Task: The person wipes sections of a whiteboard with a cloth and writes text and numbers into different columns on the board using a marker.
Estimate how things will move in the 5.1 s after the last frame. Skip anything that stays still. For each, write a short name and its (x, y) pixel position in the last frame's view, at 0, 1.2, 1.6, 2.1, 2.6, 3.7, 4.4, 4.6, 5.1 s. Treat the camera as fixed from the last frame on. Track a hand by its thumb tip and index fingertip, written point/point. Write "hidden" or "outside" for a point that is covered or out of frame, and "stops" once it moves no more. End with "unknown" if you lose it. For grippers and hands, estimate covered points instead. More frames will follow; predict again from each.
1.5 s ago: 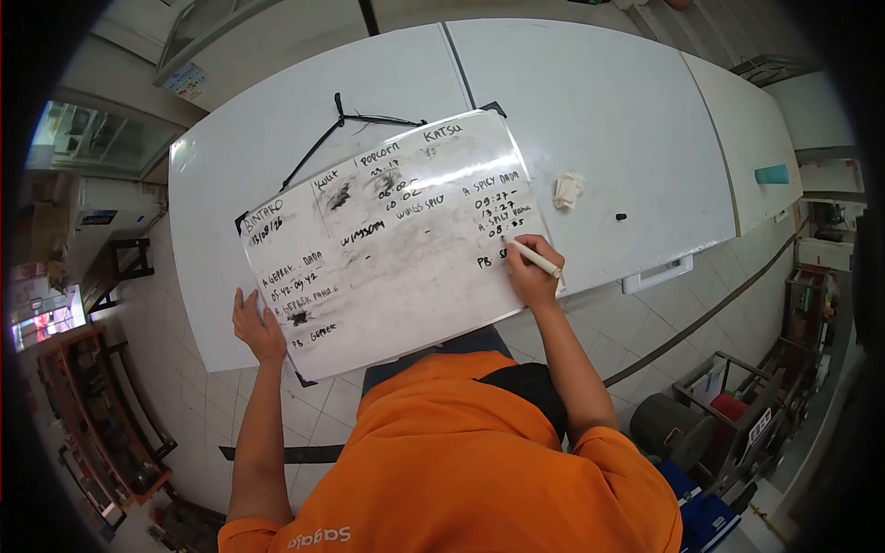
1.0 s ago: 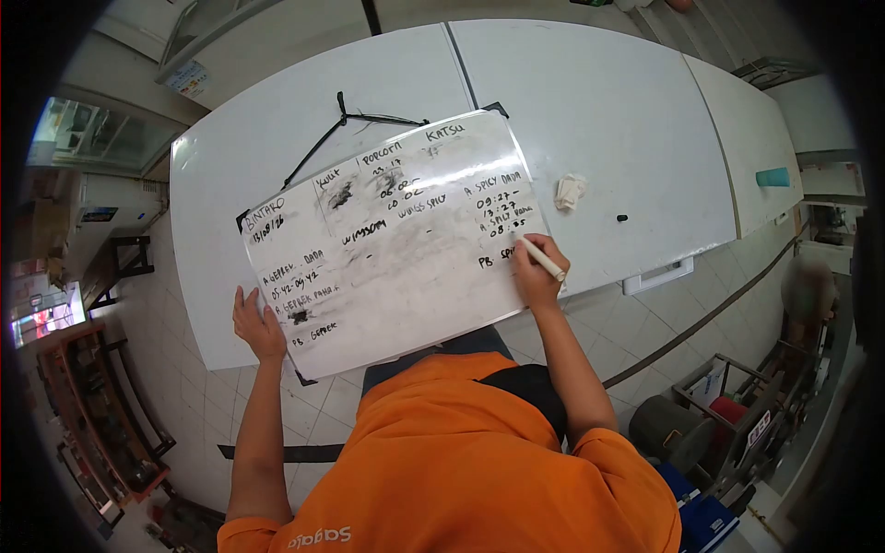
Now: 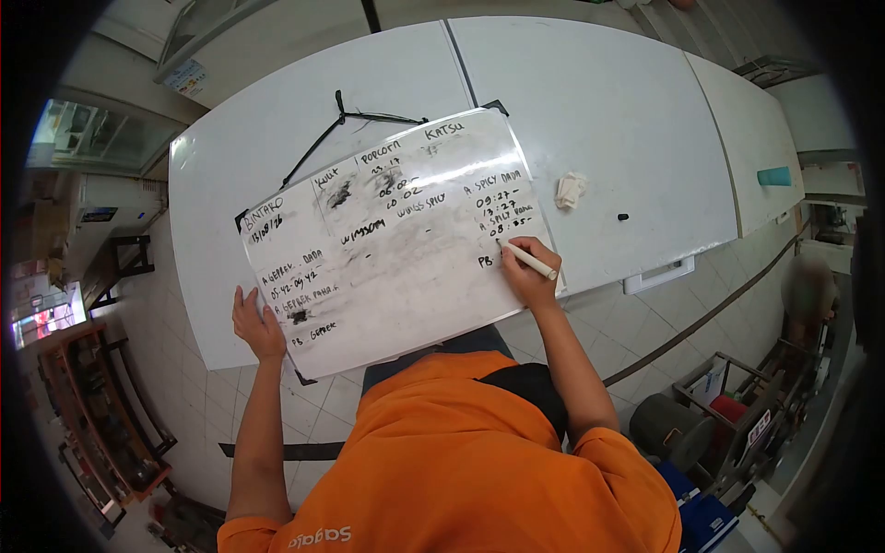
white marker pen: (531, 260) (550, 255) (552, 255) (553, 255) (586, 255) (389, 327) (480, 217) (454, 201) (570, 204)
right hand: (505, 249)/(512, 245) (526, 239)/(530, 239) (529, 240)/(533, 241) (532, 239)/(536, 240) (569, 235)/(573, 235) (353, 303)/(360, 291) (449, 206)/(454, 197) (440, 183)/(442, 173) (561, 187)/(569, 180)

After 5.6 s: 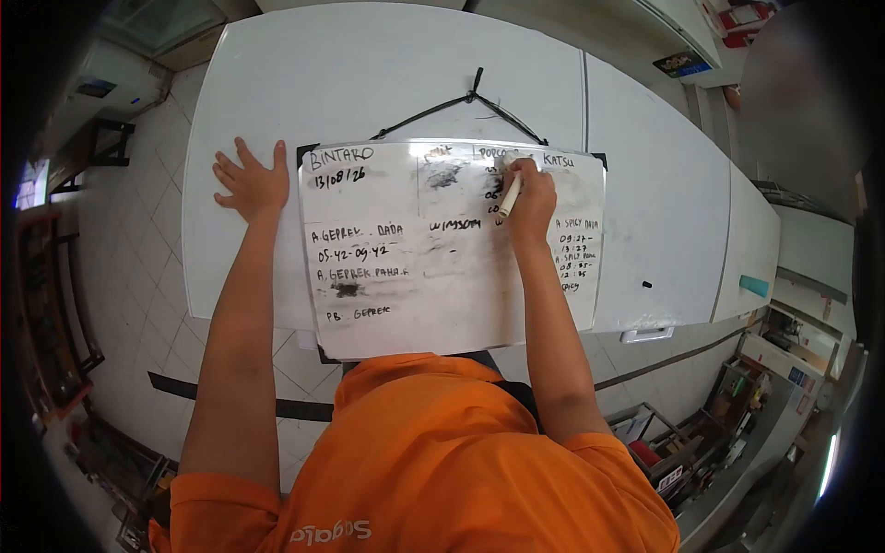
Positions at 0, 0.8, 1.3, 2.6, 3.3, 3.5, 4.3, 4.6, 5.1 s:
white marker pen: (509, 199) (513, 211) (518, 227) (594, 197) (609, 245) (599, 226) (587, 192) stops
crumpled white wiping cloth: (523, 165) (520, 176) (531, 199) (465, 280) stops
right hand: (509, 177)/(510, 169) (526, 190)/(521, 178) (522, 216)/(523, 199) (574, 182)/(574, 179) (611, 218)/(614, 224) (592, 218)/(596, 218) (566, 181)/(566, 182) (564, 182)/(564, 182) (571, 182)/(570, 183)

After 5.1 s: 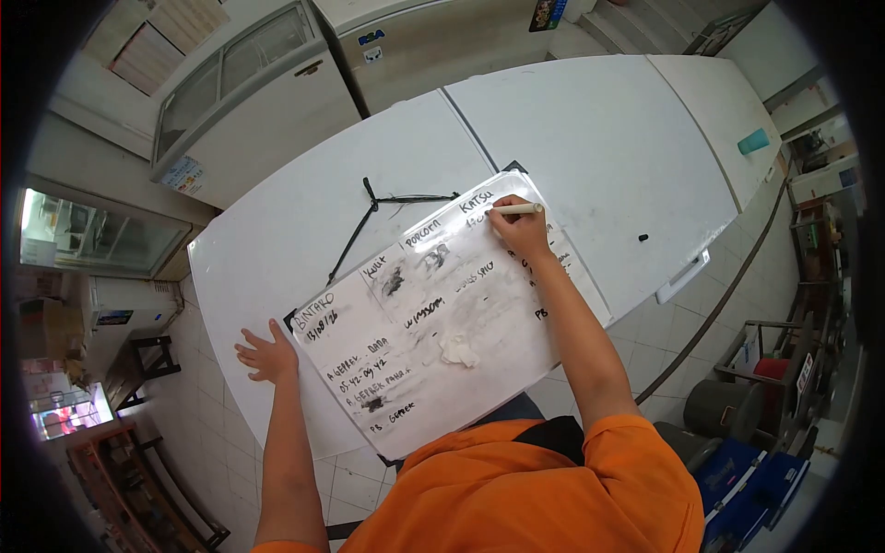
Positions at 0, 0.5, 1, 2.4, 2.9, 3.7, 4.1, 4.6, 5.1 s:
white marker pen: (516, 209) (521, 207) (529, 205) (536, 199) (535, 201) (526, 216) (525, 219) (525, 231) (528, 230)
right hand: (492, 212)/(495, 212) (497, 210)/(500, 211) (504, 206)/(507, 207) (512, 200)/(515, 200) (512, 203)/(514, 203) (499, 216)/(502, 215) (500, 221)/(502, 220) (497, 233)/(500, 232) (502, 231)/(504, 229)

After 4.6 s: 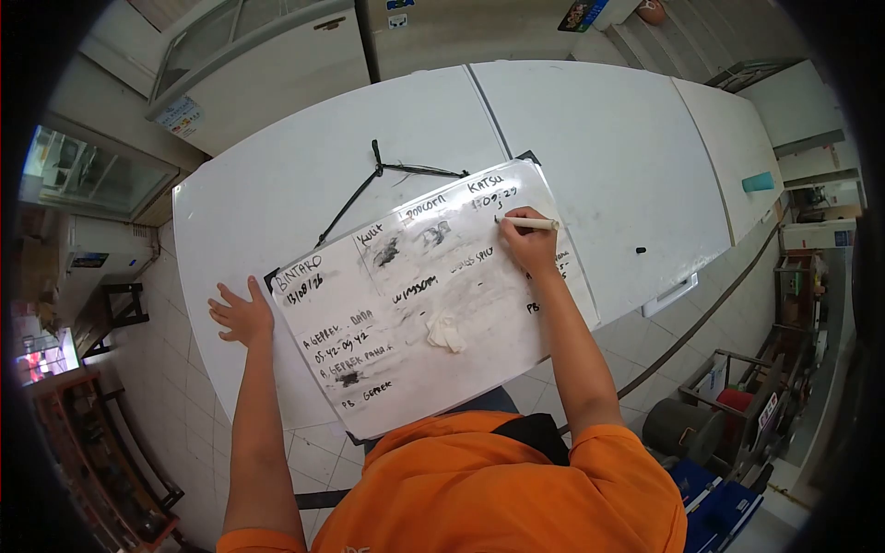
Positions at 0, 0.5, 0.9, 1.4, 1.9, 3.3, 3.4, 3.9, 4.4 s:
white marker pen: (531, 223) (534, 222) (542, 218) (548, 216) (552, 214) (453, 223) stops
right hand: (502, 220)/(505, 219) (507, 218)/(510, 217) (517, 213)/(520, 212) (523, 210)/(526, 209) (527, 208)/(530, 209) (423, 227)/(427, 223) stops

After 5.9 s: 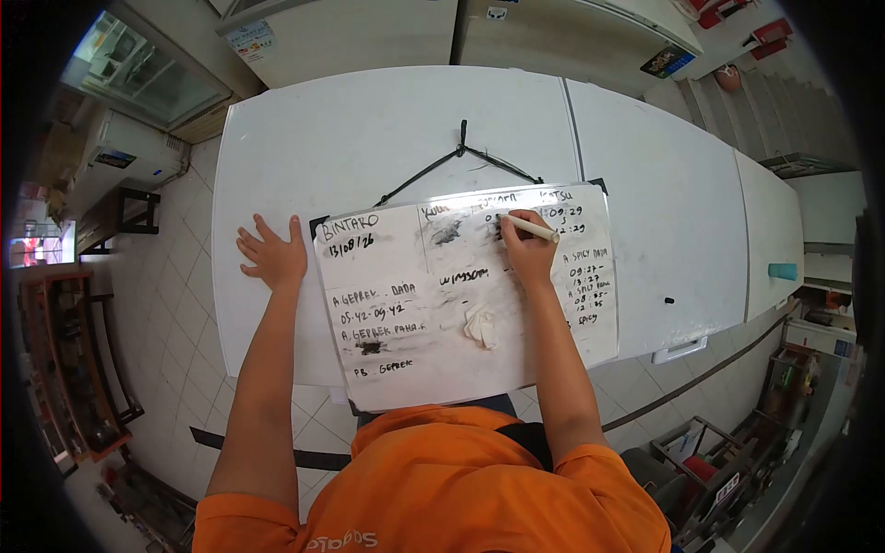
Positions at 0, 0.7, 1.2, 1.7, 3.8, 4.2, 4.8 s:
white marker pen: (531, 227) (537, 227) (540, 230) (545, 230) (537, 257) stops
right hand: (504, 219)/(507, 218) (510, 219)/(511, 219) (514, 220)/(516, 219) (519, 220)/(522, 219) (511, 248)/(515, 245) (512, 238)/(515, 233) (509, 245)/(514, 242)

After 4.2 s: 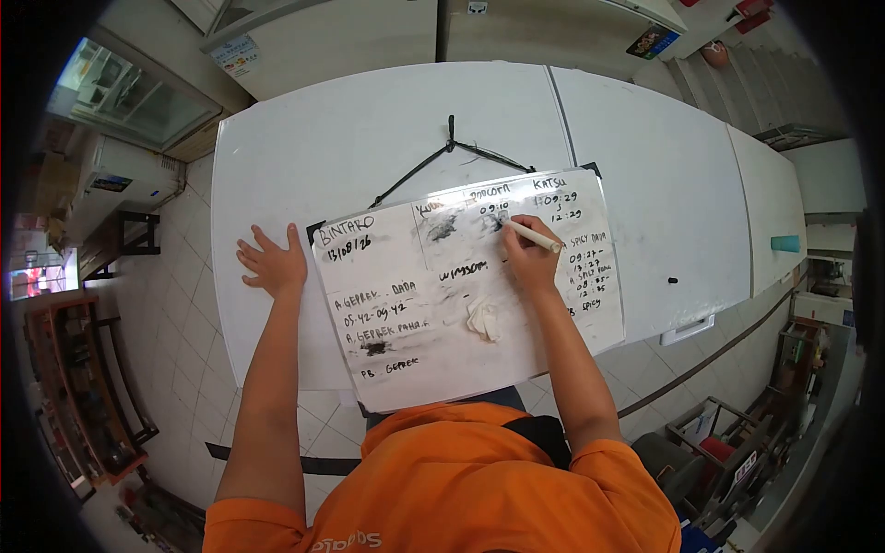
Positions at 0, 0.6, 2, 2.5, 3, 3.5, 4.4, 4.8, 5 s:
white marker pen: (532, 236) (534, 241) (529, 250) (536, 250) (543, 249) (515, 244) (470, 253) stops
right hand: (507, 228)/(510, 223) (505, 236)/(510, 233) (506, 243)/(510, 239) (511, 242)/(515, 240) (519, 240)/(521, 240) (488, 236)/(492, 233) (446, 250)/(451, 245) stops

